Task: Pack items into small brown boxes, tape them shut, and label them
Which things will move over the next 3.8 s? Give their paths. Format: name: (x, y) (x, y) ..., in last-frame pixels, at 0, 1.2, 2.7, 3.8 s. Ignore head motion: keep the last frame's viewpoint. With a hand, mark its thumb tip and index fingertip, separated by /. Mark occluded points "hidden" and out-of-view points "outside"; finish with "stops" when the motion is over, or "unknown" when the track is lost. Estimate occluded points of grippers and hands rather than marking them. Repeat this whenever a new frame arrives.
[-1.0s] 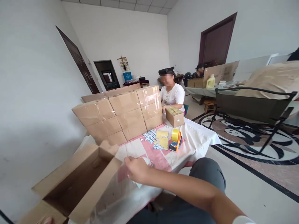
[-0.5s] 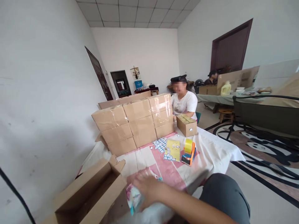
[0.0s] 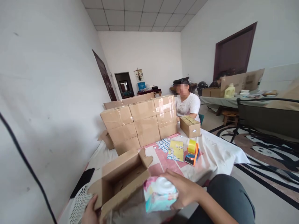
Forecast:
small brown box with yellowish tape: (122, 182) (151, 176) (152, 171) (154, 170)
pink and blue soft pack: (160, 194) (152, 175) hidden hidden
left hand: (102, 192)/(99, 191) (131, 177)/(131, 177) (138, 177)/(132, 165) (159, 172)/(160, 157)
right hand: (176, 209)/(160, 179) (158, 172)/(151, 173) (171, 149)/(168, 144) (189, 149)/(193, 150)

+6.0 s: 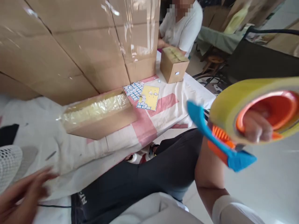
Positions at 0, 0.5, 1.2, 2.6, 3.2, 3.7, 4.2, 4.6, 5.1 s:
small brown box with yellowish tape: (99, 114) (99, 114) (99, 114) (99, 114) (99, 114) (103, 113) (96, 112) (97, 113) (93, 113)
strip of clear tape: hidden hidden (88, 180) (40, 147) (62, 109) (89, 105) stops

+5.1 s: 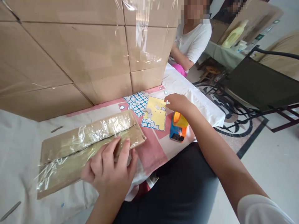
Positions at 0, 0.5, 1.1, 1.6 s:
left hand: (132, 150)/(128, 140) (133, 150)/(129, 140) (134, 158)/(131, 145) (134, 159)/(132, 146)
right hand: (168, 105)/(165, 102) (164, 107)/(159, 106) (165, 110)/(161, 110) (165, 111)/(163, 112)

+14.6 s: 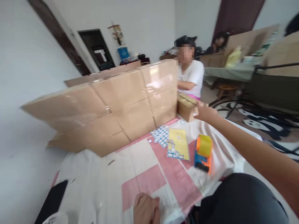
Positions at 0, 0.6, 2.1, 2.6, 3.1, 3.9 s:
small brown box with yellowish tape: (199, 106) (189, 106) stops
strip of clear tape: (201, 98) (188, 99) stops
small brown cardboard box: hidden (59, 138) (36, 196) (124, 216) outside (134, 222)
white snack pouch with brown squares: hidden (75, 139) (120, 174) (126, 197) outside hidden
left hand: (150, 201)/(157, 199) (50, 147)/(36, 140) outside outside outside outside

